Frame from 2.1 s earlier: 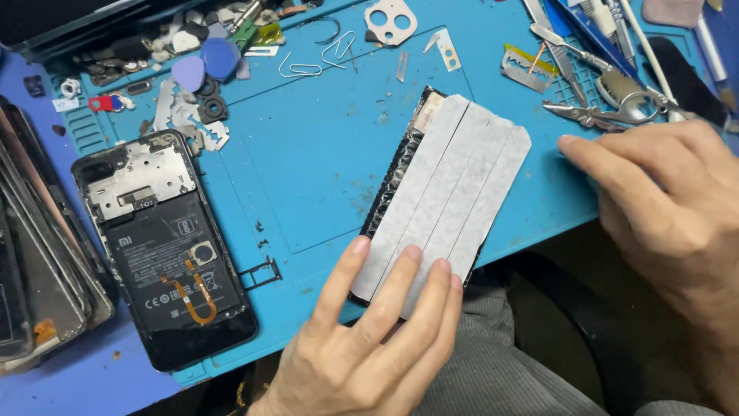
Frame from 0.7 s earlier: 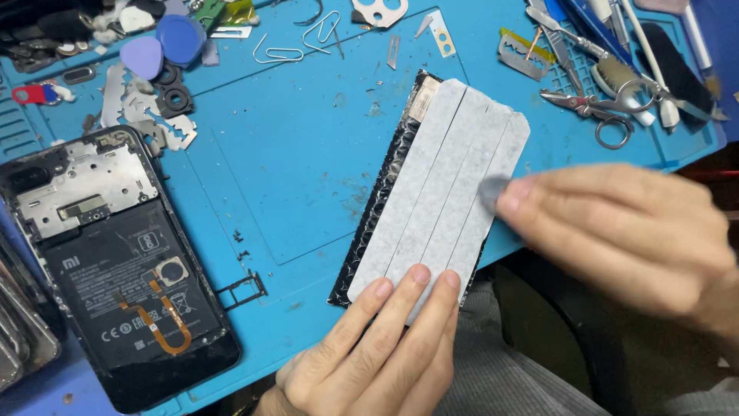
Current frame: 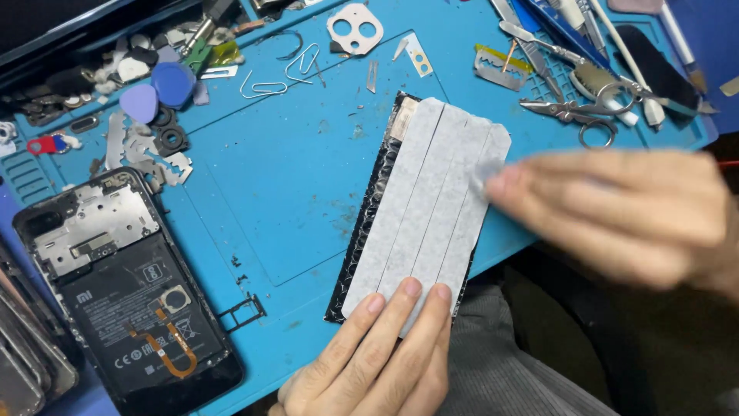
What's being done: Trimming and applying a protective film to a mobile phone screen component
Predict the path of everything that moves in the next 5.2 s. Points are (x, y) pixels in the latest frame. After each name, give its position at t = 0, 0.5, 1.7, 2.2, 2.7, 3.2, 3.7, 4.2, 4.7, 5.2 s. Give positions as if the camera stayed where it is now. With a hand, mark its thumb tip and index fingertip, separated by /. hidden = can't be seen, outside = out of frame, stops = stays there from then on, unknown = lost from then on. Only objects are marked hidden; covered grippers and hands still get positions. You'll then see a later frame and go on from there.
thin metal pry pick: (486, 178) (478, 236) (496, 189) (489, 216) (499, 187) (495, 175) (482, 174) (511, 102) (491, 125) (459, 214)
left hand: (448, 347)/(446, 328) (455, 334)/(452, 320) (450, 332)/(452, 320) (452, 332)/(452, 317) (452, 331)/(454, 313) (456, 334)/(449, 326) (453, 338)/(451, 325) (454, 330)/(452, 324) (451, 333)/(450, 328) (450, 339)/(445, 336)
right hand: (529, 246)/(490, 215) (530, 275)/(492, 242) (552, 239)/(510, 209) (548, 262)/(505, 223) (566, 235)/(512, 207) (537, 214)/(508, 185) (544, 241)/(490, 206) (546, 139)/(520, 113) (527, 155)/(505, 136) (521, 254)/(479, 211)

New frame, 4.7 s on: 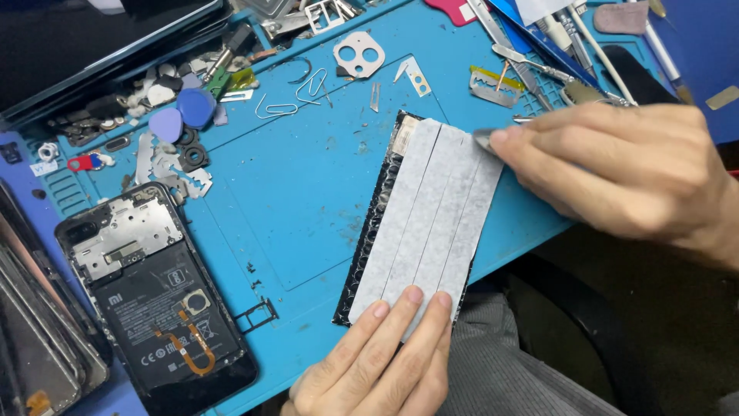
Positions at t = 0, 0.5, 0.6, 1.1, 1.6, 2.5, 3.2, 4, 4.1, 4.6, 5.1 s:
thin metal pry pick: (486, 140) (456, 223) (448, 255) (480, 156) (472, 205) (440, 263) (442, 250) (446, 214) (433, 239) (461, 133) (453, 173)
left hand: (451, 335)/(450, 331) (449, 341)/(445, 338) (448, 348)/(445, 338) (443, 343)/(447, 337) (449, 342)/(444, 340) (444, 347)/(447, 336) (443, 355)/(446, 342) (441, 356)/(444, 345) (440, 358)/(444, 344) (441, 357)/(448, 341) (444, 350)/(445, 346)
right hand: (519, 168)/(499, 150) (512, 261)/(475, 220) (508, 290)/(468, 253) (509, 203)/(488, 175) (537, 243)/(490, 197) (491, 295)/(459, 261) (504, 293)/(458, 240) (496, 258)/(462, 216) (475, 266)/(446, 233) (482, 169)/(466, 149) (492, 203)/(464, 178)

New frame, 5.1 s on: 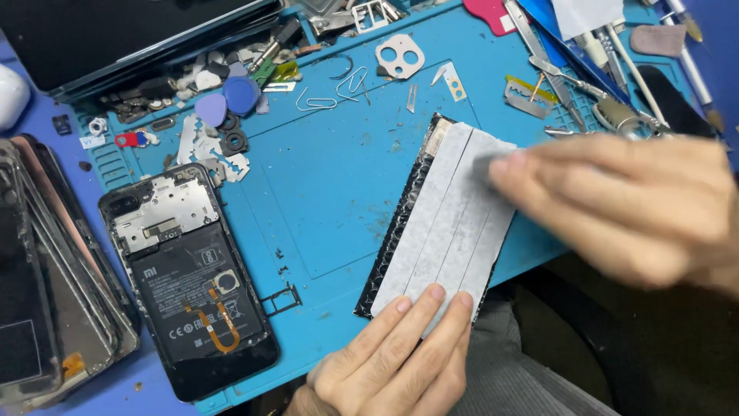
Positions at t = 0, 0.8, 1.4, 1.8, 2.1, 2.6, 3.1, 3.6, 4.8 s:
thin metal pry pick: (486, 169) (490, 122) (443, 217) (449, 201) (441, 235) (467, 165) (458, 185) (441, 257) (440, 208)
left hand: (465, 339)/(464, 337) (462, 349)/(464, 341) (458, 349)/(460, 336) (459, 349)/(459, 338) (459, 351)/(460, 340) (458, 345)/(461, 336) (457, 352)/(461, 339) stops
right hand: (523, 199)/(497, 174) (515, 131)/(504, 123) (488, 239)/(458, 210) (489, 226)/(463, 202) (479, 254)/(453, 228) (491, 182)/(475, 167) (484, 222)/(464, 205) (486, 275)/(459, 244) (478, 242)/(448, 219)

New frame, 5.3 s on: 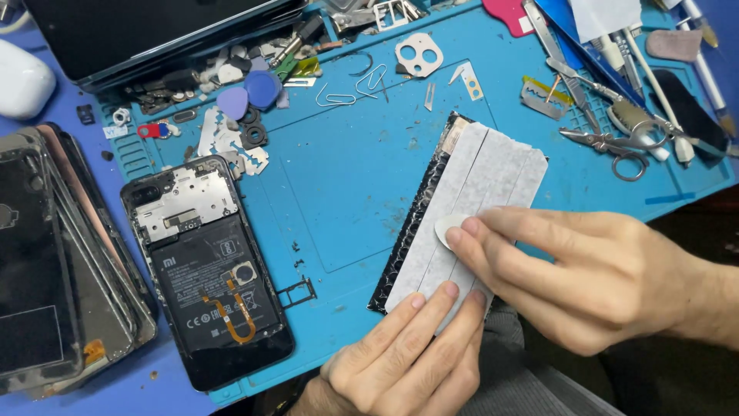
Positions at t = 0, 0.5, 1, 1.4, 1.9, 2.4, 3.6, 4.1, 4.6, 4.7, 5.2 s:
thin metal pry pick: (450, 230) (466, 169) (465, 146) (464, 159) (436, 223) (454, 217) (448, 217) (439, 224) (466, 155) (475, 135) (433, 214)
right hand: (488, 247)/(461, 217) (492, 182)/(481, 169) (478, 185)/(463, 169) (484, 180)/(470, 165) (476, 244)/(448, 215) (495, 239)/(463, 215) (492, 243)/(461, 212) (477, 244)/(451, 213) (480, 178)/(469, 165) (492, 148)/(484, 141) (474, 229)/(448, 200)

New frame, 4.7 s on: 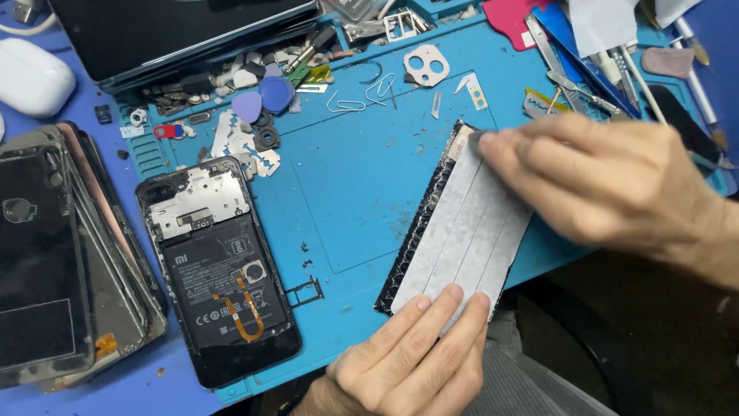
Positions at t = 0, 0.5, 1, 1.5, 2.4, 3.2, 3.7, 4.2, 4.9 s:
phone panel covered in white tape strips: (471, 235) (468, 228) (467, 229) (470, 233) (470, 235) (484, 248) (463, 223) (540, 232) (481, 230)
black bubble wrap sleeve: (462, 235) (462, 235) (462, 235) (462, 235) (462, 235) (477, 239) (498, 233) (514, 238) (443, 253)
thin metal pry pick: (479, 142) (439, 217) (444, 203) (497, 139) (498, 209) (658, 117) (660, 114) (650, 112) (595, 168)
left hand: (481, 347)/(482, 334) (470, 349)/(474, 336) (473, 351)/(479, 328) (482, 334)/(479, 335) (489, 332)/(489, 334) (477, 288)/(496, 236) (517, 244)/(509, 225) (564, 248)/(532, 282) (444, 300)/(409, 251)
right hand: (495, 155)/(487, 148) (478, 231)/(454, 204) (473, 227)/(452, 204) (511, 162)/(502, 148) (557, 252)/(514, 219) (676, 113)/(689, 105) (680, 106)/(698, 96) (671, 106)/(687, 96) (606, 166)/(612, 166)

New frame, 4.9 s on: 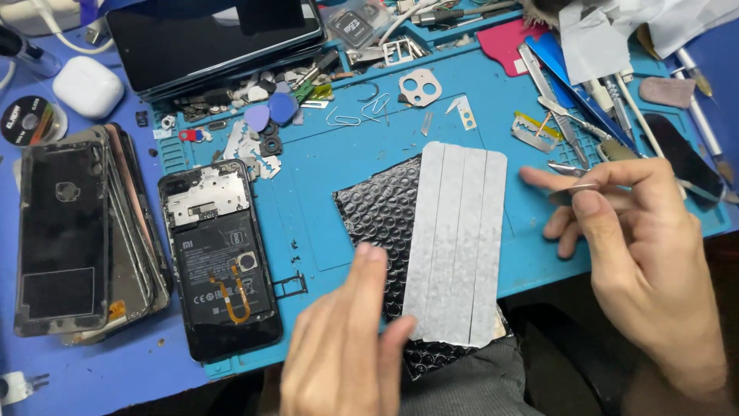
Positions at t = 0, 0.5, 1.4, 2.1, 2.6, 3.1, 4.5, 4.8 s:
phone panel covered in white tape strips: (455, 245) (455, 245) (435, 244) (416, 237) (414, 231) (414, 225) stops
black bubble wrap sleeve: (418, 263) (418, 263) (418, 239) (423, 234) (421, 227) stops
thin metal pry pick: (570, 194) (565, 200) (501, 107) (500, 165) (453, 236) (439, 240) (429, 183) (430, 176)
left hand: (403, 303)/(372, 254) (476, 382)/(389, 266) (433, 338)/(395, 268) (437, 329)/(398, 294) (459, 317)/(472, 285) (448, 282)/(450, 281) (453, 276)/(448, 286) (454, 277)/(451, 284)
right hand: (580, 193)/(587, 194) (575, 192)/(577, 191) (510, 102)/(514, 102) (503, 159)/(508, 160) (478, 261)/(457, 240) (487, 281)/(441, 246) (471, 228)/(437, 202) (469, 218)/(436, 194)

